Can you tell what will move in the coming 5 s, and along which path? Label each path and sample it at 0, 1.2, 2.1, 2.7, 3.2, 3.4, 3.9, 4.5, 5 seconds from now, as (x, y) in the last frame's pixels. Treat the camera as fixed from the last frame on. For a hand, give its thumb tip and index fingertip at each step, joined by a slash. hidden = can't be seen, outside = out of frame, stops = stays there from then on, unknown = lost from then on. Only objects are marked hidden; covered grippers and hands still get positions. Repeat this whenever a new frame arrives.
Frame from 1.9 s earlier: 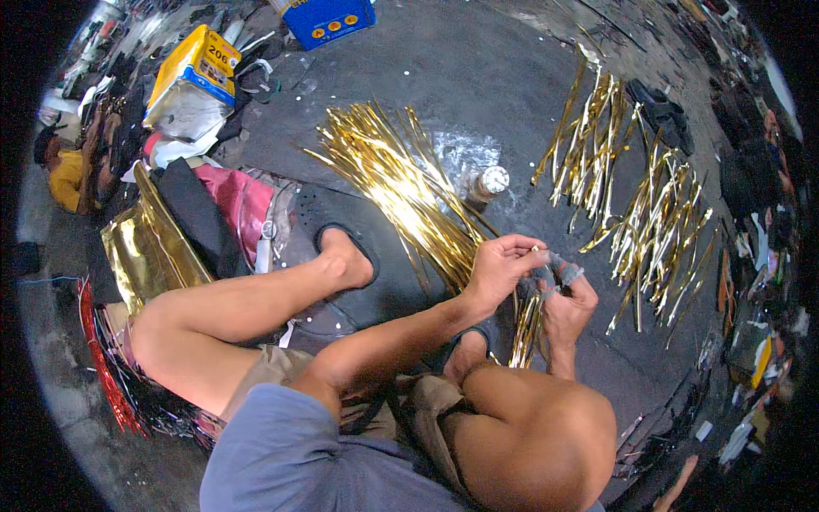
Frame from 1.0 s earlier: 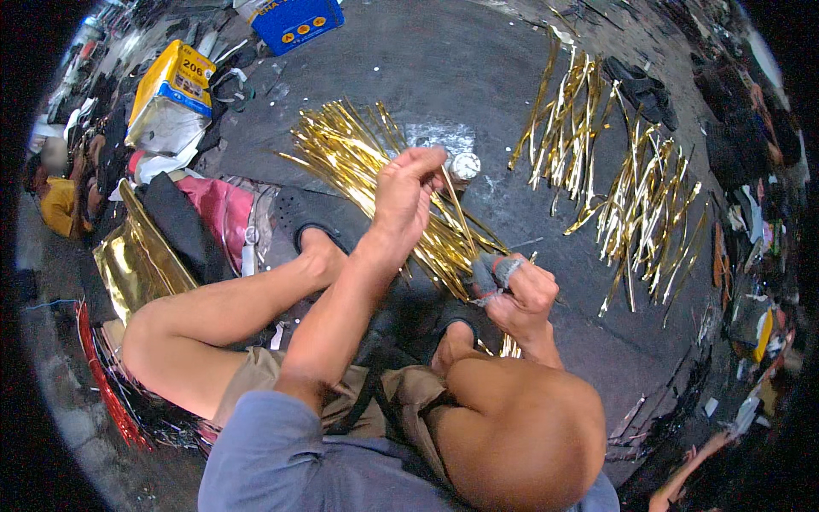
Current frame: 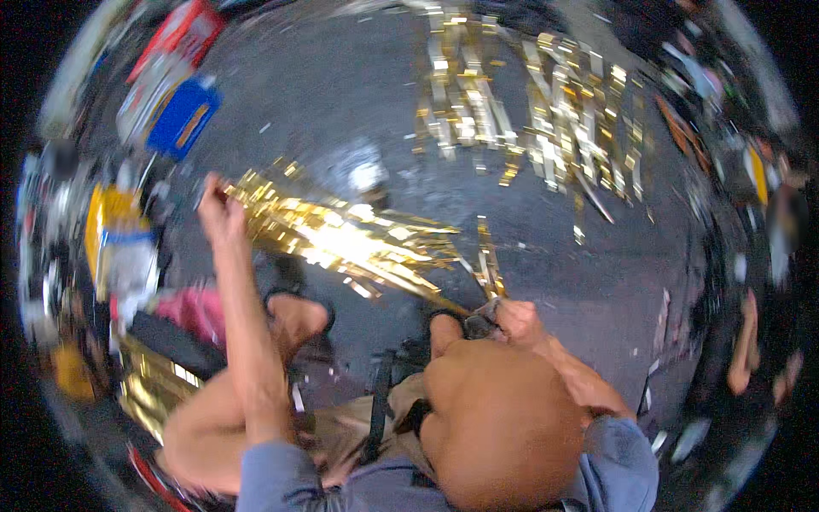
gold foil strip: hidden (667, 194) (471, 252) (445, 244) (387, 240) (359, 235) (355, 253) hidden hidden
left hand: (217, 175)/(218, 180) (473, 262)/(479, 244) (435, 229)/(431, 216) (426, 223)/(427, 219) (296, 164)/(298, 169) (256, 161)/(257, 166) (221, 168)/(222, 175) (300, 129)/(280, 121) (484, 145)/(483, 141)
right hand: (493, 328)/(487, 314) (660, 200)/(665, 200) (474, 266)/(482, 255) (456, 260)/(452, 240) (457, 301)/(455, 285) (475, 318)/(473, 300) (508, 324)/(503, 314) (461, 302)/(467, 288) (523, 283)/(525, 266)

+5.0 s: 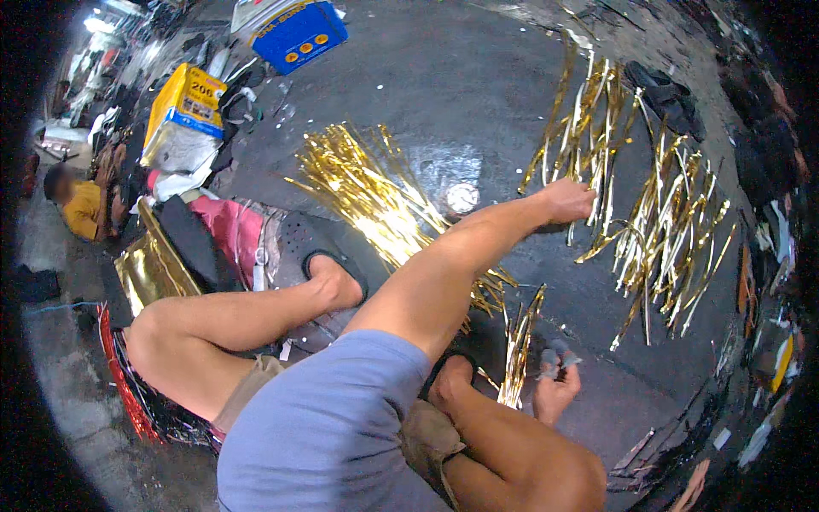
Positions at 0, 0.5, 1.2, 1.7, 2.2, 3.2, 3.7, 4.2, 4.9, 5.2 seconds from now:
gold foil strip: (591, 160) (603, 316) (558, 452) (558, 351) (534, 332) (424, 245) (412, 262) hidden hidden hidden
gold foil strip: hidden hidden hidden hidden hidden hidden hidden (576, 396) (538, 344) (546, 349)
left hand: (578, 210)/(579, 206) (658, 401)/(657, 397) (686, 390)/(691, 380) (554, 319)/(552, 313) (527, 301)/(530, 291) (329, 85)/(333, 90) (315, 104)/(320, 108) (500, 355)/(506, 348) (534, 326)/(537, 313) (483, 278)/(485, 266)
right hand: (547, 359)/(557, 345) (639, 405)/(666, 390) (609, 453)/(631, 455) (538, 362)/(572, 346) (524, 353)/(548, 346) (503, 395)/(518, 380) (511, 400)/(523, 383) (558, 414)/(581, 410) (535, 350)/(554, 331) (490, 319)/(498, 313)

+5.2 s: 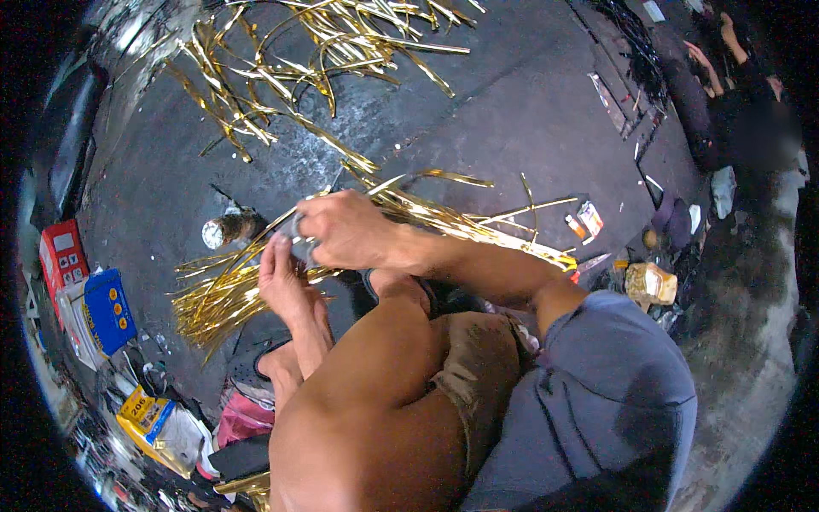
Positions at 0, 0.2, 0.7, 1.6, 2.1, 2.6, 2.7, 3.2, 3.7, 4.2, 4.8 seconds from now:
gold foil strip: (386, 186) (375, 211) (265, 256) (240, 291) (266, 279) hidden hidden hidden hidden hidden hidden
gold foil strip: hidden hidden hidden hidden hidden (312, 127) (316, 136) (415, 128) (396, 199) (295, 225) (282, 231)
left hand: (282, 236)/(278, 229) (272, 253)/(270, 242) (233, 252)/(233, 248) (145, 314)/(148, 315) (162, 289)/(160, 303) (275, 103)/(270, 105) (277, 99)/(277, 98) (391, 118)/(330, 106) (354, 196)/(352, 189) (276, 220)/(279, 212) (254, 224)/(263, 223)
right hand: (316, 244)/(314, 234) (307, 262)/(307, 254) (282, 264)/(262, 253) (374, 261)/(367, 252) (387, 261)/(378, 250) (418, 191)/(414, 174) (427, 153)/(430, 133) (514, 140)/(510, 106) (406, 196)/(390, 165) (304, 224)/(292, 214) (292, 238)/(282, 227)

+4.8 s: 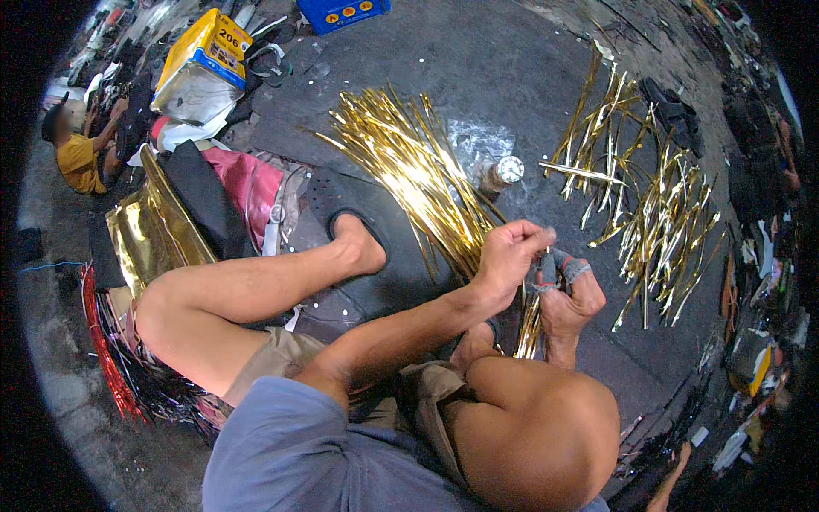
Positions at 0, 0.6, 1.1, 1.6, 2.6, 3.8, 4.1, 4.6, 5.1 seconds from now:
gold foil strip: (550, 260) (465, 205) (434, 203) hidden hidden hidden hidden hidden hidden
gold foil strip: (582, 173) (582, 173) (582, 173) (582, 176) (579, 317) (499, 230) (458, 221) hidden hidden
left hand: (550, 230)/(549, 236) (389, 68)/(389, 72) (339, 70)/(326, 79) (534, 169)/(533, 161) (584, 292)/(583, 291) (451, 112)/(452, 114) (363, 81)/(364, 85) (425, 71)/(410, 68) (579, 162)/(577, 145)
right hand: (545, 270)/(559, 264) (518, 325)/(529, 315) (509, 324)/(513, 310) (521, 331)/(527, 321) (576, 322)/(594, 303) (533, 315)/(542, 302) (530, 345)/(540, 335) (512, 329)/(521, 315) (534, 339)/(540, 331)

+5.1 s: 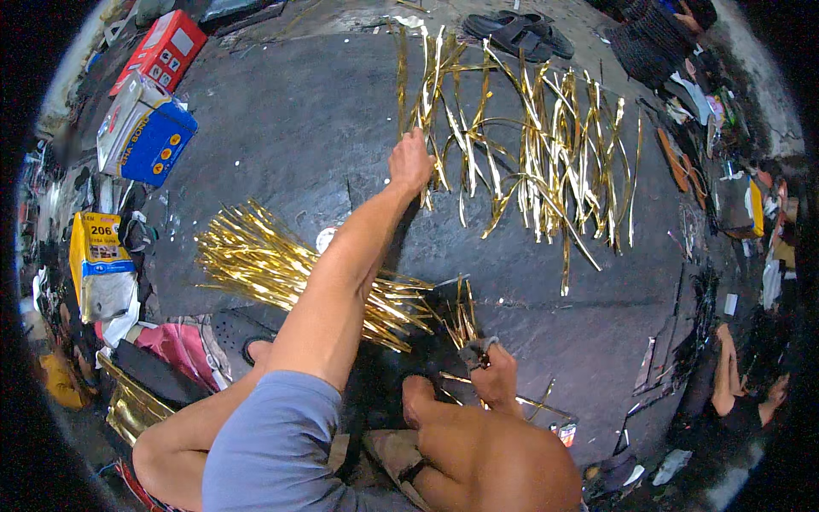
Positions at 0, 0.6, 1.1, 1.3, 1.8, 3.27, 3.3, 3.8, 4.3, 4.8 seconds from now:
gold foil strip: (422, 102) (421, 95) (467, 136) (645, 294) (605, 357) (414, 345) (412, 344) (359, 336) (302, 317) hidden
left hand: (427, 156)/(416, 141) (426, 140)/(415, 132) (507, 145)/(506, 138) (573, 329)/(578, 319) (490, 390)/(499, 368) (405, 313)/(407, 304) (403, 312)/(403, 305) (272, 235)/(273, 234) (171, 206)/(174, 210) (323, 284)/(313, 293)
right hand: (473, 358)/(474, 347) (471, 352)/(478, 344) (514, 360)/(528, 344) (605, 337)/(622, 319) (614, 377)/(626, 365) (424, 351)/(428, 336) (424, 351)/(426, 335) (403, 366)/(413, 359) (441, 388)/(442, 371) (441, 326)/(442, 316)

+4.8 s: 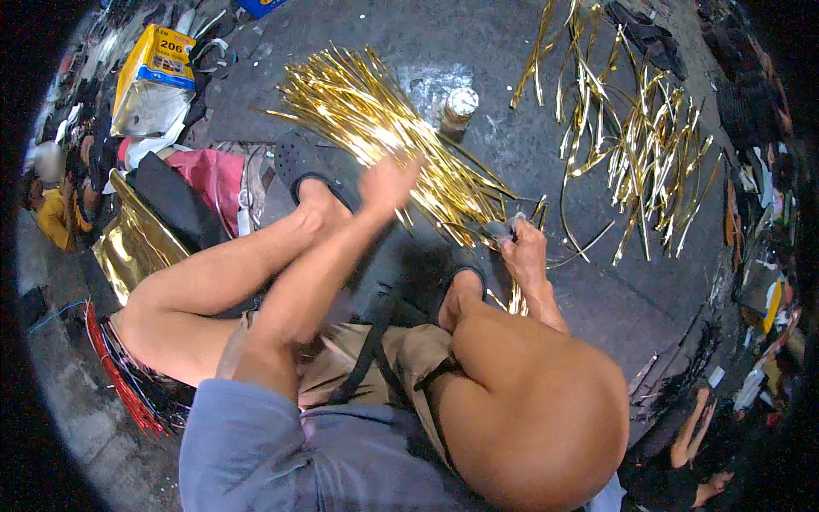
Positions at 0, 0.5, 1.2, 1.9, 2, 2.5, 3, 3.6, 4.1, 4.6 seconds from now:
gold foil strip: hidden (499, 234) (566, 219) (496, 195) (488, 195) (464, 192) (541, 276) hidden hidden hidden
gold foil strip: (589, 246) (589, 246) (589, 246) (589, 246) (589, 246) (589, 246) (589, 246) (637, 249) (637, 279) (567, 221)
left hand: (409, 151)/(389, 160) (483, 220)/(475, 219) (559, 194)/(554, 188) (476, 132)/(476, 133) (448, 108)/(449, 108) (360, 62)/(364, 64) (538, 162)/(535, 145) (592, 263)/(596, 256) (617, 260)/(618, 251) (533, 190)/(529, 185)
right hand: (505, 238)/(510, 229) (488, 246)/(497, 208) (551, 229)/(572, 218) (507, 235)/(520, 223) (504, 240)/(515, 229) (512, 281)/(521, 264) (544, 375)/(563, 369) (559, 387)/(576, 388) (621, 314)/(639, 302) (532, 229)/(546, 207)

